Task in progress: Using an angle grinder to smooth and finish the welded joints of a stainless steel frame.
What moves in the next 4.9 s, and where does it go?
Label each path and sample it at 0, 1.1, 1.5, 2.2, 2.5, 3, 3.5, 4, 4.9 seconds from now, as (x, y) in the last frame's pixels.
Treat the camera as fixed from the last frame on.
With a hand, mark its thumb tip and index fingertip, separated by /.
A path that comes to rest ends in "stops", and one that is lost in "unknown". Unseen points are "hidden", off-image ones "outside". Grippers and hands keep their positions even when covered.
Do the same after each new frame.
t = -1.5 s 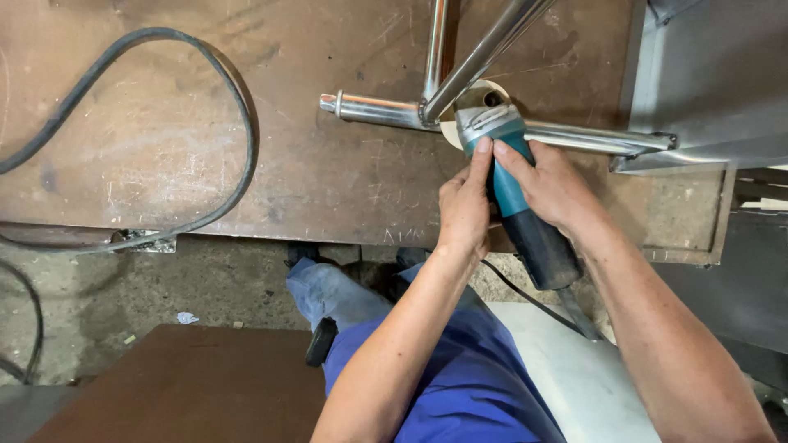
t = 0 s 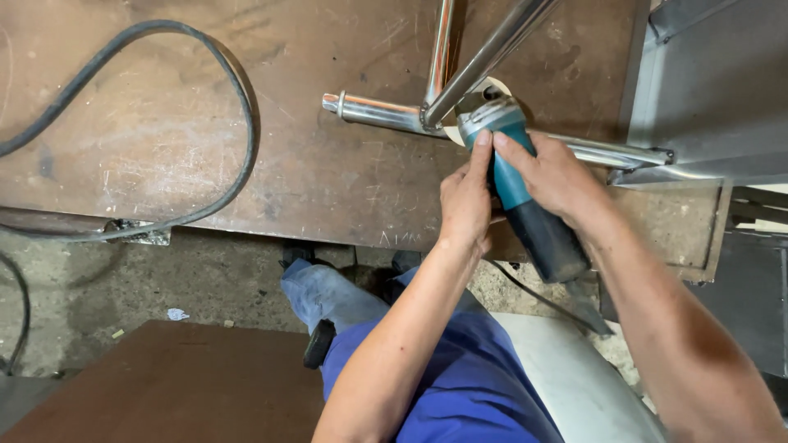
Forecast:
teal angle grinder: (513, 182) (512, 164) (512, 164) (514, 166) (508, 171) (497, 174) (568, 275) (555, 370) (453, 323)
left hand: (480, 136)/(507, 161) (480, 116)/(500, 147) (480, 117)/(501, 144) (487, 118)/(499, 157) (482, 123)/(498, 157) (472, 131)/(488, 164) (444, 98)/(425, 112) (468, 125)/(465, 122) (395, 365)/(405, 316)
right hand: (500, 139)/(501, 154) (496, 120)/(506, 151) (497, 120)/(509, 152) (506, 119)/(508, 147) (497, 125)/(498, 154) (487, 134)/(493, 156) (611, 271)/(547, 257) (574, 375)/(539, 348) (443, 338)/(439, 309)

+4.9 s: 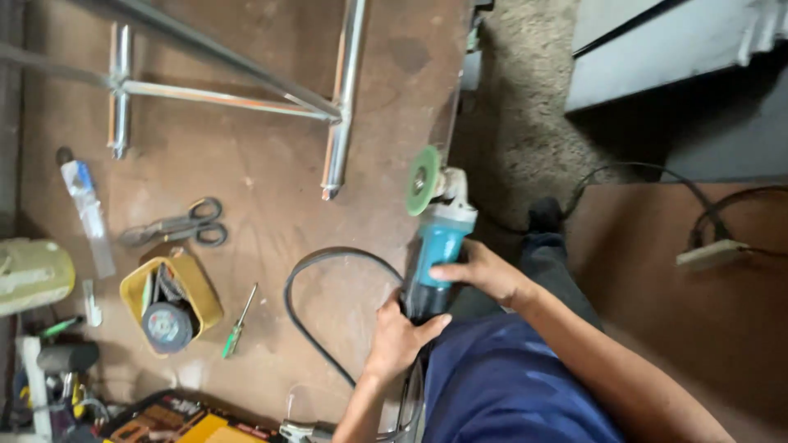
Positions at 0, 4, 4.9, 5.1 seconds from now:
teal angle grinder: (438, 246) (237, 292) stops
left hand: (448, 322)/(420, 289) (335, 187)/(326, 191) outside outside

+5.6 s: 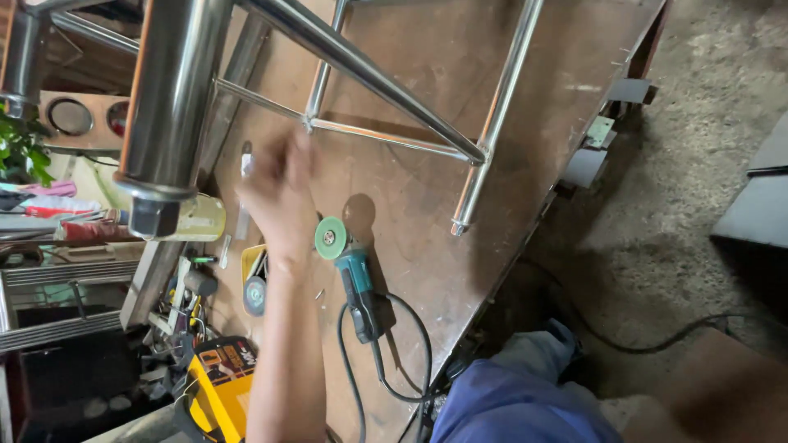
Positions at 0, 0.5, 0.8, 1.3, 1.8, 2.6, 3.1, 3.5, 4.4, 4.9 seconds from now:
teal angle grinder: (353, 277) (336, 285) (335, 287) (331, 287) (475, 330) (513, 270) (558, 242) (555, 259) (474, 239) (466, 239)
black power cord: (421, 330) (421, 330) (421, 330) (421, 330) (421, 330) (374, 373) (339, 405) (359, 339) (340, 331) (340, 331)
left hand: (299, 138)/(306, 139) (364, 309)/(329, 306) (367, 310)/(334, 314) (357, 316)/(340, 321) (458, 400)/(445, 340) unknown

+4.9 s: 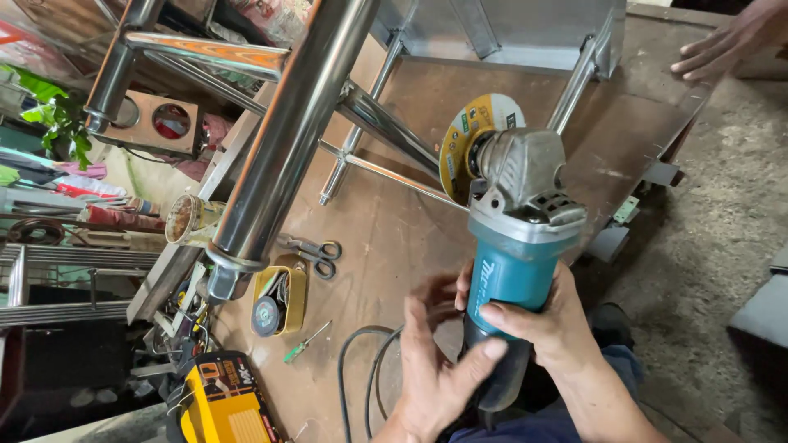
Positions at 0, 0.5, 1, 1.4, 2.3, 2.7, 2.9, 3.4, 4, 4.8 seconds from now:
teal angle grinder: (515, 252) (532, 243) (525, 241) (513, 231) (490, 211) (488, 211) (487, 211) (485, 207) (488, 212) (499, 219)
left hand: (508, 345)/(454, 276) (525, 346)/(449, 272) (523, 339)/(457, 266) (510, 323)/(444, 262) (498, 251)/(465, 201) (499, 253)/(458, 202) (499, 252)/(459, 202) (499, 246)/(456, 197) (520, 260)/(462, 221) (552, 258)/(468, 218)
right hand: (487, 313)/(477, 267) (495, 306)/(495, 245) (487, 300)/(488, 240) (475, 282)/(489, 237) (519, 229)/(487, 231) (520, 233)/(496, 249) (520, 235)/(501, 254) (524, 229)/(505, 248) (549, 231)/(520, 231) (563, 220)/(528, 223)

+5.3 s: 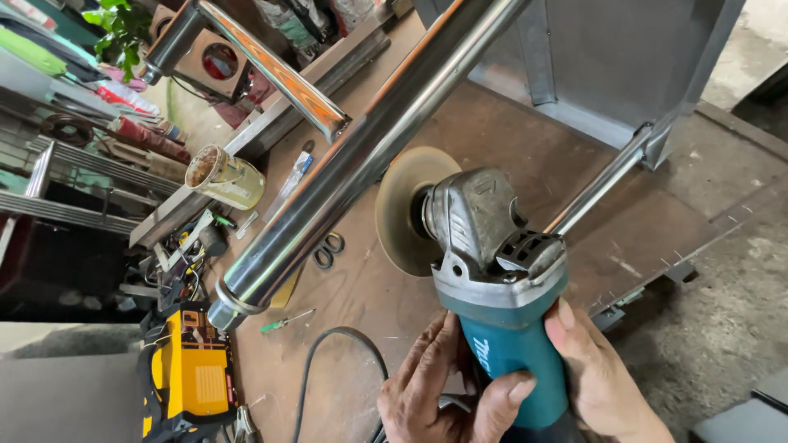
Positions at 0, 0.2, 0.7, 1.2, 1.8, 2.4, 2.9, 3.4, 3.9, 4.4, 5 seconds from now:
teal angle grinder: (496, 295) (490, 298) (478, 301) (484, 302) (486, 304) (480, 290) (468, 292) (450, 301) (424, 327) (420, 339) (437, 372)
left hand: (529, 381)/(458, 307) (525, 383)/(451, 308) (514, 389)/(438, 312) (512, 396)/(445, 318) (500, 398)/(438, 317) (452, 366)/(432, 289) (428, 364)/(420, 290) (386, 369)/(394, 296) (370, 369)/(386, 304) (368, 380)/(390, 314) (401, 405)/(423, 356)
right hand: (567, 312)/(520, 292) (558, 308)/(501, 294) (554, 313)/(495, 290) (549, 331)/(523, 288) (555, 326)/(528, 299) (541, 324)/(530, 305) (528, 327)/(525, 305) (496, 350)/(505, 320) (440, 376)/(449, 333) (415, 393)/(432, 344) (447, 408)/(458, 374)

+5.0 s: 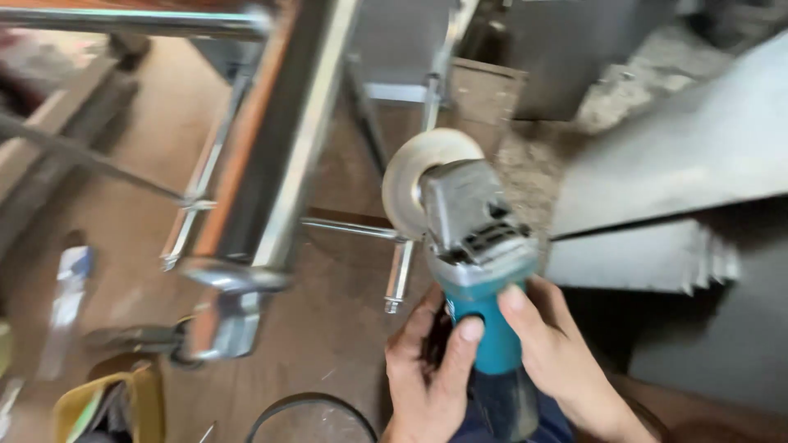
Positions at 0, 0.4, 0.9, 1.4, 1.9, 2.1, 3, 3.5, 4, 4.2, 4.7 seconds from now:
teal angle grinder: (480, 281) (545, 336) (502, 328) (500, 323) (499, 321) (498, 319) (493, 339) (500, 321) (504, 295) (505, 289) (544, 334)
left hand: (476, 324)/(458, 277) (541, 335)/(539, 327) (495, 315)/(496, 315) (494, 313)/(496, 311) (493, 312)/(493, 312) (491, 314)/(492, 315) (484, 348)/(484, 345) (490, 327)/(495, 327) (493, 310)/(504, 305) (493, 307)/(505, 297) (444, 276)/(432, 270)
right hand: (515, 295)/(486, 283) (561, 318)/(533, 334) (510, 303)/(489, 325) (510, 305)/(490, 321) (509, 310)/(492, 329) (509, 307)/(491, 324) (500, 328)/(494, 336) (507, 315)/(502, 331) (506, 298)/(512, 298) (504, 296)/(522, 301) (548, 333)/(547, 336)

